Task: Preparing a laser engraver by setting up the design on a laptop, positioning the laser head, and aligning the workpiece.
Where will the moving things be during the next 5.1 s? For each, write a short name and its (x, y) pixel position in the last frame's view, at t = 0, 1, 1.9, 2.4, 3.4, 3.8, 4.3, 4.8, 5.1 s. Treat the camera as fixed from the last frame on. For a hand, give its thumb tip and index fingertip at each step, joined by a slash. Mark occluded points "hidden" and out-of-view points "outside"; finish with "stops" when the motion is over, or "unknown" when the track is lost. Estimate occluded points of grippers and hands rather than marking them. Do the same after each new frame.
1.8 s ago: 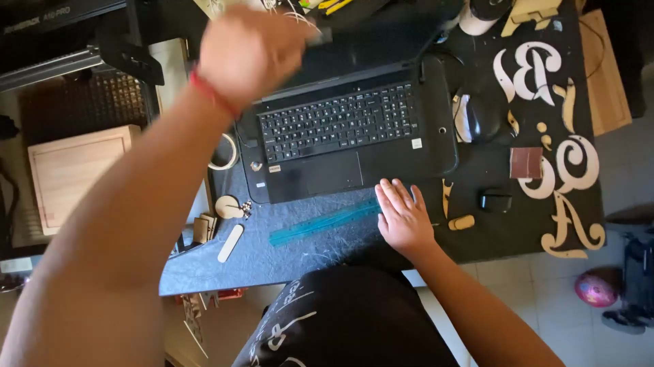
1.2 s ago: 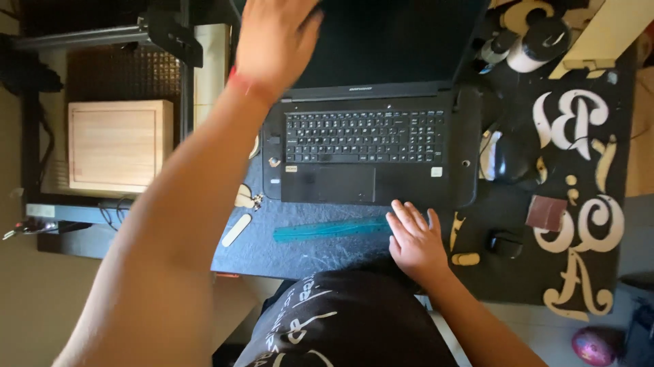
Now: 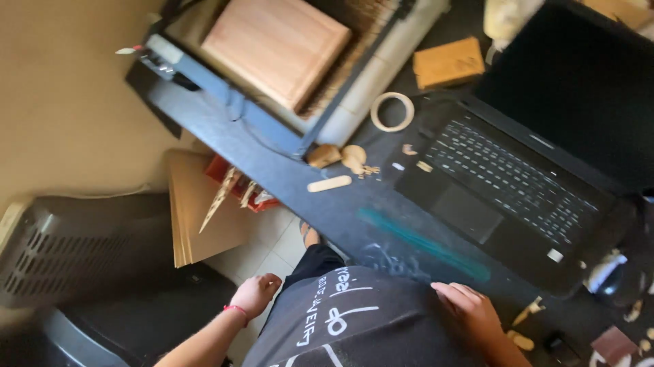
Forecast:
black laser head on gantry rail: outside outside outside outside (260, 34) stops
left hand: (277, 282)/(280, 289) (206, 38)/(207, 47) outside outside (263, 88)/(255, 57) (320, 175)/(331, 149) (326, 172)/(335, 143) (326, 168)/(333, 143) (330, 176)/(336, 149)

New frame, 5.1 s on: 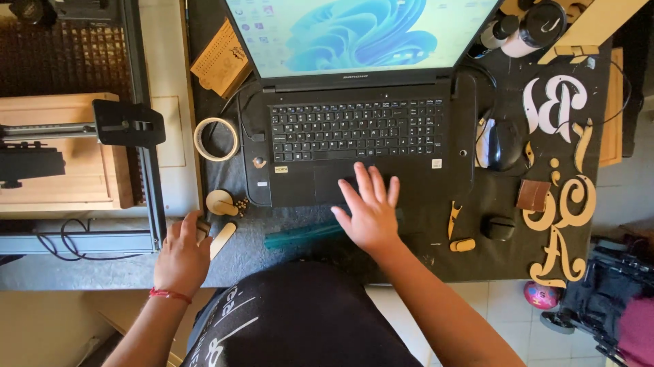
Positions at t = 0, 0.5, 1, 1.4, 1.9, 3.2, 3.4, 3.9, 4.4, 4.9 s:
stack of engraved wooden tags: (202, 226) (217, 256) (229, 269) (232, 270) (248, 250) (269, 262) (274, 262) (271, 262) (270, 258) (264, 254)
left hand: (210, 242)/(196, 214) (226, 268)/(224, 234) (235, 274)/(244, 251) (235, 272)/(244, 250) (252, 254)/(252, 230) (263, 248)/(277, 239) (268, 247)/(281, 238) (267, 248)/(278, 238) (266, 242)/(280, 235) (270, 235)/(280, 234)
right hand: (338, 208)/(342, 184) (330, 207)/(336, 185) (332, 201)/(336, 187) (332, 199)/(336, 189) (292, 235)/(285, 219) (483, 170)/(494, 157) (496, 154)/(514, 135) (490, 145)/(506, 127) (496, 144)/(512, 126) (499, 146)/(512, 130)

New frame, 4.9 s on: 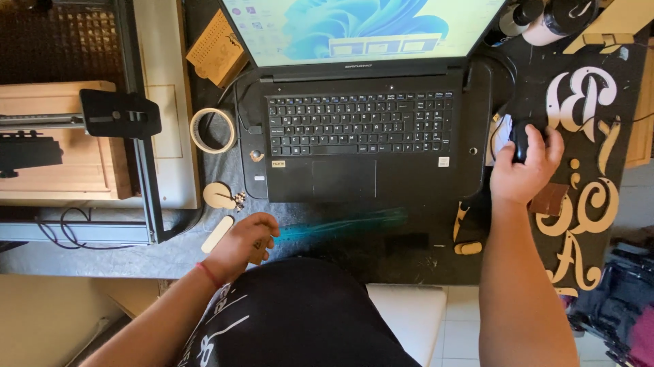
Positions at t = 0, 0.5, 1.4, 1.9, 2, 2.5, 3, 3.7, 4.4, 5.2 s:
left hand: (265, 233)/(275, 232) (282, 256)/(274, 259) (288, 252)/(273, 256) stops

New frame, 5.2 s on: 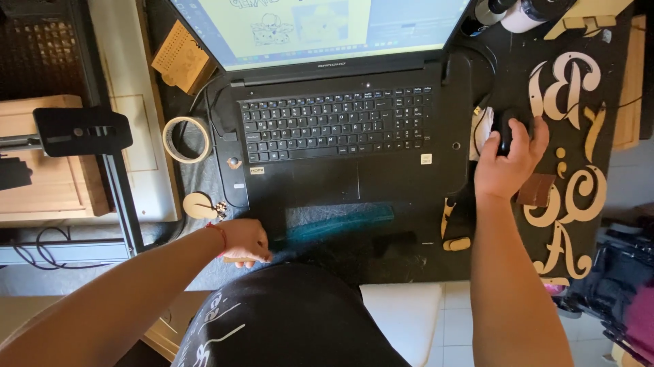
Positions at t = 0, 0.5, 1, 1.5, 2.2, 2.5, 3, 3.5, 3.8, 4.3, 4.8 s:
left hand: (273, 259)/(254, 266) (272, 260)/(254, 266) (273, 259)/(252, 266) (272, 259)/(251, 264) (271, 258)/(249, 265) (266, 261)/(245, 268) (264, 260)/(242, 273) (266, 256)/(251, 268) stops
right hand: (499, 136)/(510, 122) (499, 136)/(508, 124) (497, 134)/(510, 122) (497, 137)/(509, 125) (496, 137)/(508, 126) (491, 135)/(521, 121) (486, 139)/(513, 120) (488, 139)/(508, 123) (492, 139)/(514, 123) (494, 138)/(508, 123) (498, 139)/(508, 128)

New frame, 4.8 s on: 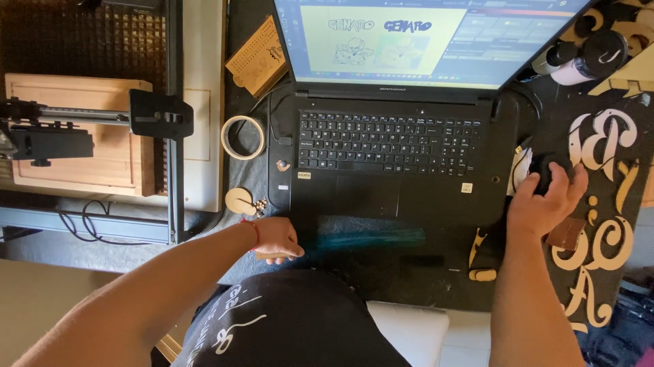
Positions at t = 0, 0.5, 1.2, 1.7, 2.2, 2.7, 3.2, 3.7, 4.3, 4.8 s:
stack of engraved wooden tags: (272, 255) (272, 255) (271, 254) (272, 255) (235, 257) (180, 259) (88, 250) (84, 249) (85, 244) (100, 185)
left hand: (304, 252)/(286, 262) (303, 252)/(285, 262) (302, 251)/(286, 261) (302, 255)/(292, 261) (298, 251)/(294, 256) (135, 232)/(176, 241) (30, 255)/(52, 235) (45, 254)/(61, 232) (60, 246)/(67, 232) (86, 185)/(93, 177)
right hand: (539, 176)/(550, 166) (541, 177)/(551, 168) (518, 168)/(530, 155) (423, 153)/(443, 129) (314, 269)/(310, 261) (197, 280)/(201, 240) (110, 266)/(108, 238) (101, 258)/(96, 235) (101, 249)/(99, 233) (176, 270)/(185, 245)

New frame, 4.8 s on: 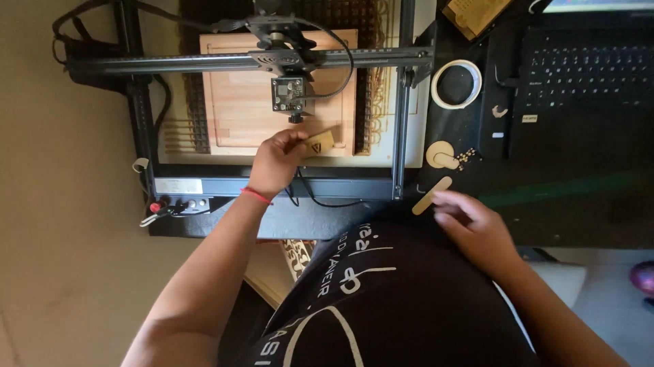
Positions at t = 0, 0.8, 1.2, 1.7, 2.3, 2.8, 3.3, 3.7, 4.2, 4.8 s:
stack of engraved wooden tags: (317, 145) (328, 133) (328, 133) (325, 133) (330, 147) (419, 195) (404, 190) (403, 200) (389, 202) (405, 248)
flat black rectangular block: hidden hidden hidden hidden (586, 219) (429, 170) (421, 189) (413, 200) (392, 215) (416, 244)
left hand: (304, 146)/(308, 138) (305, 148)/(320, 120) (296, 139)/(303, 127) (312, 148)/(310, 117) (326, 158)/(328, 139) (420, 212)/(417, 174) (392, 226)/(388, 180) (381, 224)/(384, 184) (367, 224)/(368, 188) (374, 248)/(392, 228)
right hand: (439, 217)/(437, 193) (471, 238)/(469, 223) (546, 235)/(542, 221) unknown

